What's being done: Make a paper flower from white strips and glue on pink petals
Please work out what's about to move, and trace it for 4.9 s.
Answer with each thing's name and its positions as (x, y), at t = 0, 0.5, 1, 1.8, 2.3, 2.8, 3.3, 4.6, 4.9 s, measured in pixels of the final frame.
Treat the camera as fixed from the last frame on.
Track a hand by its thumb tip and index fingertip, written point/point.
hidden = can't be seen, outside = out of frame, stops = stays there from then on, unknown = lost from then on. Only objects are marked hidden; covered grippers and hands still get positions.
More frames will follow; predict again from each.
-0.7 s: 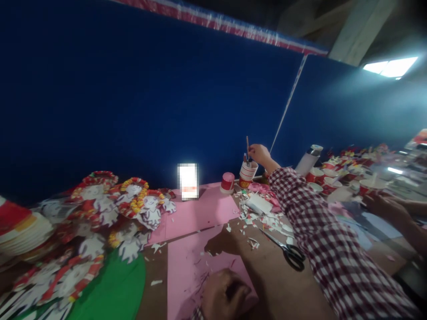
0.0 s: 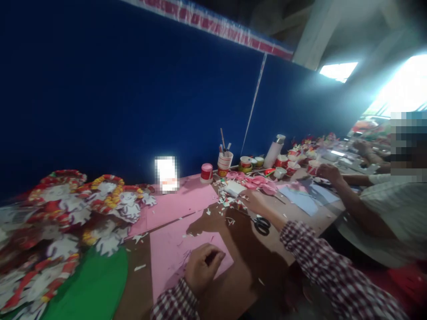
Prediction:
white paper piece: (234, 188) (234, 188) (234, 188) (234, 188) (234, 188) (234, 186) (236, 156) (216, 143) (220, 143)
right hand: (242, 197)/(239, 196) (236, 195)/(235, 193) (232, 186)/(230, 184) (230, 150)/(228, 147) (232, 151)/(233, 143) (241, 186)/(239, 183) (242, 162)/(239, 158) (222, 135)/(220, 133) (224, 138)/(222, 136)

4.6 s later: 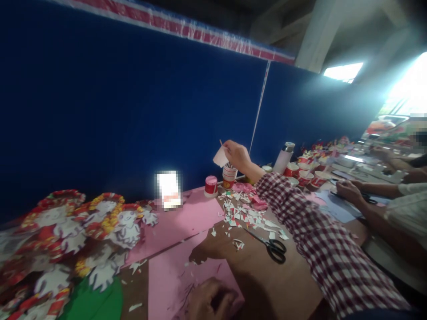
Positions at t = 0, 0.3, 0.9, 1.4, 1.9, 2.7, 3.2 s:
white paper piece: (221, 157) (226, 157) (223, 158) (228, 160) (227, 158) (233, 157) hidden
right hand: (227, 148)/(224, 145) (229, 151)/(226, 148) (224, 154)/(222, 155) (230, 157)/(227, 157) (229, 157)/(223, 151) (237, 151)/(234, 149) (226, 157)/(229, 159)

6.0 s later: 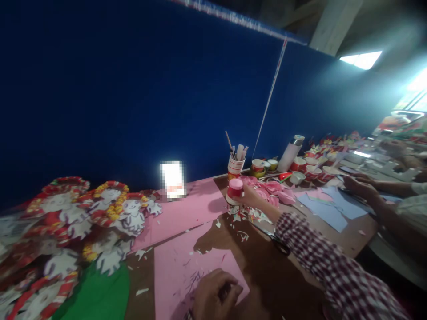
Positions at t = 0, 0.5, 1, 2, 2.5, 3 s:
red jar with pink lid: (235, 190) (215, 175) stops
bunch of pink petals: (259, 188) (259, 188) (259, 188) (249, 210) (248, 214) (248, 214)
right hand: (233, 196)/(233, 183) (213, 182)/(216, 174) (246, 198)/(246, 201) (249, 196)/(248, 200) (266, 198)/(262, 201) (272, 202)/(267, 203)

